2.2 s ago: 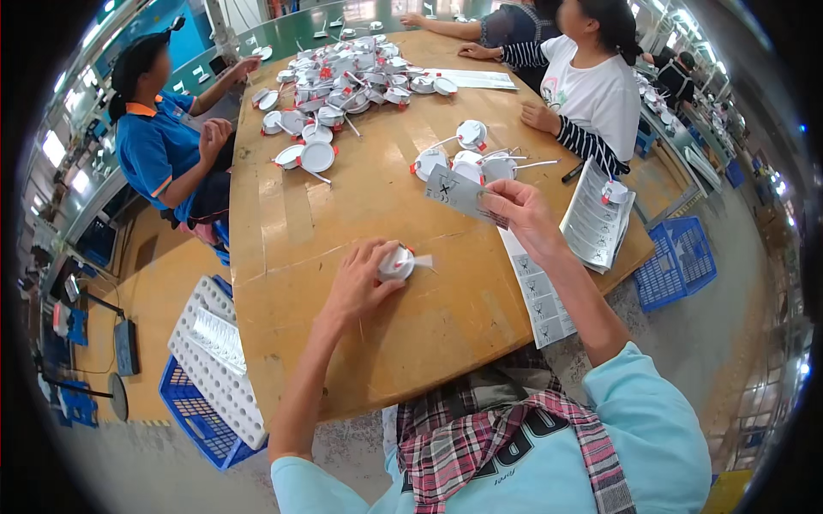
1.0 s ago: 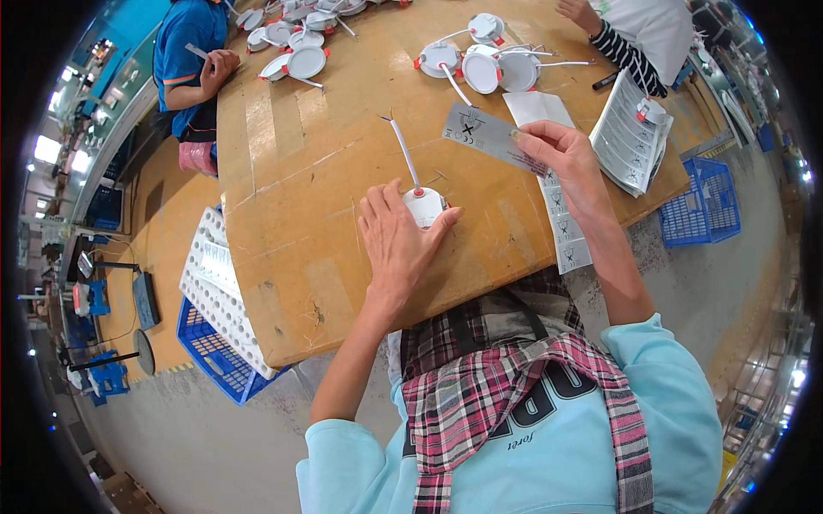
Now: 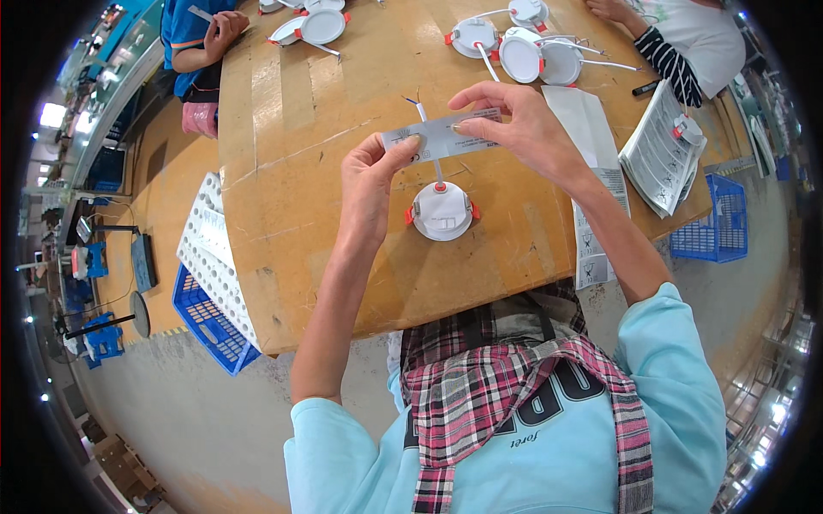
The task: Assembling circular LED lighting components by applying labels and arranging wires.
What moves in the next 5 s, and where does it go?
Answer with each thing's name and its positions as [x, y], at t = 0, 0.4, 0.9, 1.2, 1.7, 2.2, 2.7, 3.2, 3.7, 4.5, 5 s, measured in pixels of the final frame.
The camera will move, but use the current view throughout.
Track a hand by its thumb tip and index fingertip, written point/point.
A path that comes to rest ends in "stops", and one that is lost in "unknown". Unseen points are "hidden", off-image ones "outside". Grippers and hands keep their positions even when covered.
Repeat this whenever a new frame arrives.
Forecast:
white round LED downlight with wire: [441, 211] [441, 211] [441, 211] [441, 211] [441, 211] [441, 211] [443, 206] [444, 196] [432, 210] [424, 205] [426, 202]
silver printed label: [441, 136] [429, 139] [427, 138] [425, 139] [417, 145] [431, 147] [449, 132] [443, 117] [446, 144] [443, 143] [445, 130]
left hand: [412, 139]/[414, 141] [397, 145]/[401, 139] [397, 143]/[395, 148] [395, 143]/[392, 146] [394, 145]/[399, 137] [402, 151]/[400, 142] [456, 219]/[432, 178] [458, 210]/[436, 170] [439, 118]/[460, 106] [456, 128]/[472, 129] [438, 122]/[446, 123]
right hand: [463, 127]/[458, 110] [449, 127]/[447, 113] [447, 127]/[445, 113] [446, 128]/[446, 116] [452, 130]/[454, 120] [436, 143]/[447, 134] [460, 117]/[473, 125] [456, 119]/[467, 122] [465, 147]/[471, 130] [466, 152]/[476, 131] [468, 125]/[471, 120]

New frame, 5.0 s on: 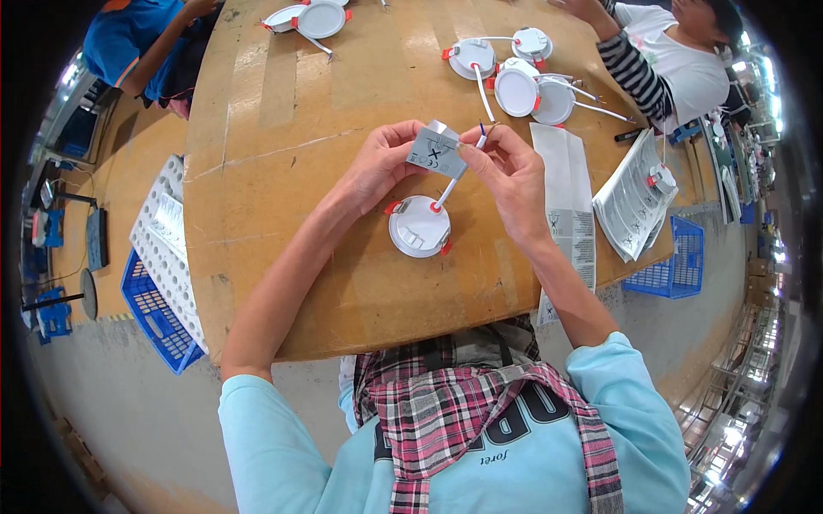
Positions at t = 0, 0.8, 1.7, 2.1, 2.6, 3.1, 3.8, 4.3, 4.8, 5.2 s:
white round LED downlight with wire: [419, 226] [423, 225] [423, 223] [426, 222] [430, 221] [431, 229] [442, 226] [439, 225] [446, 214] [443, 223]
silver printed label: [437, 152] [441, 148] [443, 147] [442, 145] [447, 144] [435, 154] [426, 155] [418, 152] [429, 138] [429, 141]
left hand: [430, 142]/[437, 144] [424, 139]/[435, 143] [425, 143]/[436, 143] [426, 142]/[440, 142] [434, 139]/[443, 145] [436, 143]/[438, 145] [421, 148]/[422, 156] [416, 144]/[417, 147] [393, 118]/[406, 125] [419, 138]/[420, 140]

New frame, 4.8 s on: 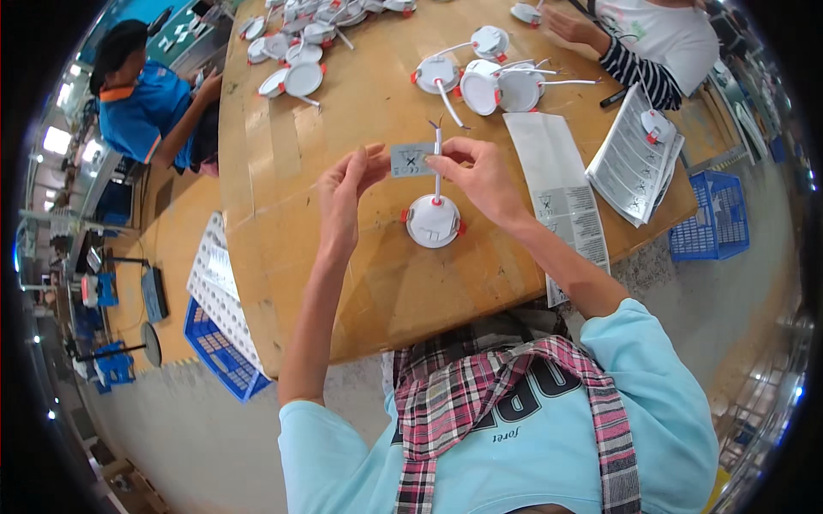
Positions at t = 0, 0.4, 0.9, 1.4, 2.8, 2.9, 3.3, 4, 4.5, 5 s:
white round LED downlight with wire: [433, 221] [434, 229] [435, 220] [375, 221] [305, 230] stops
silver printed label: [411, 159] [414, 162] [419, 151] [337, 165] [270, 181] stops
white round LED downlight with wire: [437, 73] [437, 73] [437, 73] [437, 73] [434, 87] [437, 88] [405, 147] [439, 207] [441, 208] [430, 212]
white round LED downlight with red clips: [480, 91] [480, 91] [480, 91] [480, 91] [473, 85] [481, 83] [480, 68] stops
left hand: [370, 153]/[387, 154] [396, 163]/[402, 163] [442, 231]/[415, 193] [383, 241]/[358, 206] [439, 104]/[441, 68] [440, 107]/[440, 71] [426, 164]/[385, 137] [463, 214]/[432, 186] [470, 213]/[425, 184] [244, 191]/[239, 192]
right hand: [431, 162]/[433, 161] [435, 159]/[433, 159] [436, 159]/[439, 158] [455, 164]/[452, 151] [487, 121]/[479, 110] [490, 116]/[484, 104] [454, 128]/[450, 124] [455, 104]/[440, 109] [454, 106]/[436, 108] [498, 124]/[487, 113]

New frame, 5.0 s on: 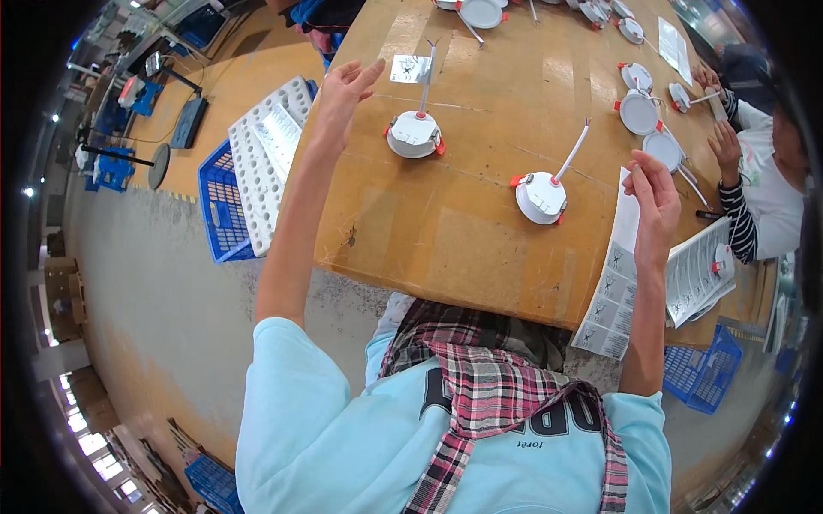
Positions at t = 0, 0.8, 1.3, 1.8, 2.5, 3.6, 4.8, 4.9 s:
silver printed label: hidden [623, 262] [619, 254] [614, 240] [615, 231] [652, 245] [576, 174] [570, 170]
backing strip of silver labels: [617, 270] [617, 270] [613, 259] [611, 250] [613, 246] [618, 259] stops
left hand: [378, 62]/[364, 62] [613, 247]/[604, 215] [613, 230]/[608, 225] [608, 218]/[607, 208] [610, 216]/[608, 206] [649, 221]/[638, 201] [576, 160]/[551, 133] [567, 156]/[555, 140]
right hand: [639, 171]/[634, 156] [638, 263]/[642, 248] [624, 253]/[632, 243] [620, 240]/[630, 236] [623, 238]/[633, 235] [660, 220]/[663, 211] [592, 180]/[587, 185] [590, 179]/[585, 185]

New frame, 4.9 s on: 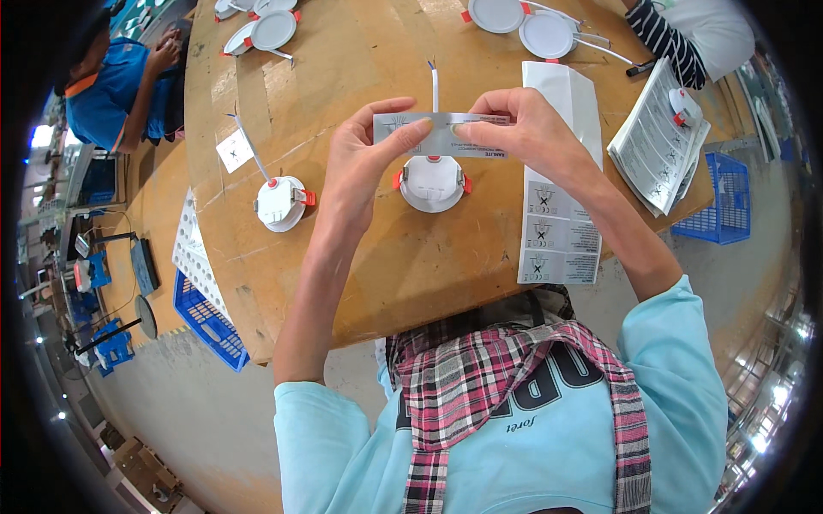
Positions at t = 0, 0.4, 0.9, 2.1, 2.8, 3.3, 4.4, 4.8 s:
white round LED downlight with wire: [432, 182] [432, 182] [432, 182] [432, 182] [432, 182] [432, 170] [450, 192] [450, 202]
silver printed label: [440, 134] [443, 115] [440, 109] [439, 104] [437, 99] [447, 97] [456, 111] [461, 127]
left hand: [421, 126]/[409, 110] [419, 100]/[420, 104] [417, 90]/[418, 98] [413, 90]/[420, 91] [422, 100]/[421, 91] [420, 106]/[395, 87] [399, 134]/[397, 109] [477, 104]/[496, 89]
right hand: [464, 131]/[469, 135] [465, 108]/[470, 119] [460, 101]/[465, 112] [464, 99]/[467, 108] [485, 99]/[481, 96] [447, 86]/[459, 94] [468, 98]/[478, 95] [477, 118]/[485, 108]

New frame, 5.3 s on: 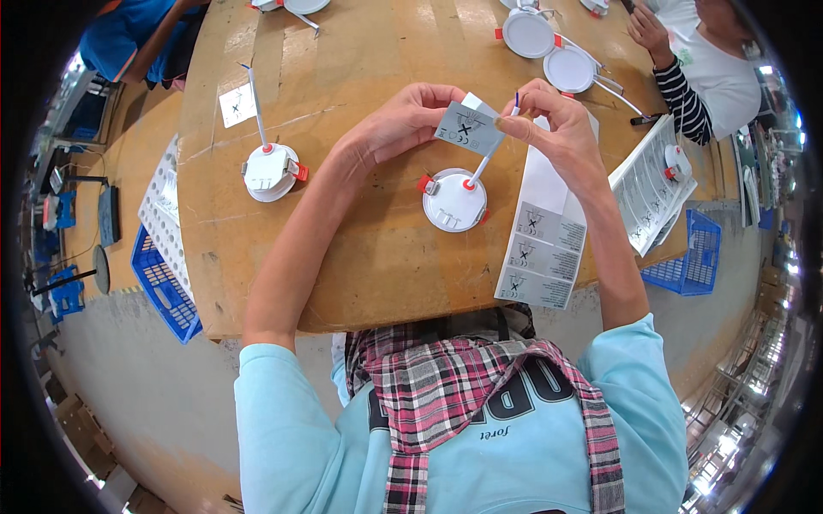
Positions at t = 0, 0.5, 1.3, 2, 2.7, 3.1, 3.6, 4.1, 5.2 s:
white round LED downlight with wire: [454, 200] [455, 190] [456, 186] [453, 185] [454, 184] [457, 183] stops
silver printed label: [469, 127] [469, 115] [473, 110] [469, 107] [468, 106] [470, 108] [464, 108] stops
left hand: [463, 118]/[477, 110] [450, 102]/[460, 105] [449, 97]/[460, 100] [448, 93]/[458, 95] [443, 92]/[453, 95] [442, 93]/[454, 96] [438, 96]/[451, 97] unknown
right hand: [498, 130]/[508, 124] [500, 114]/[499, 109] [502, 107]/[499, 103] [498, 103]/[498, 99] [498, 102]/[497, 99] [500, 91]/[493, 88] [486, 86]/[477, 95] stops

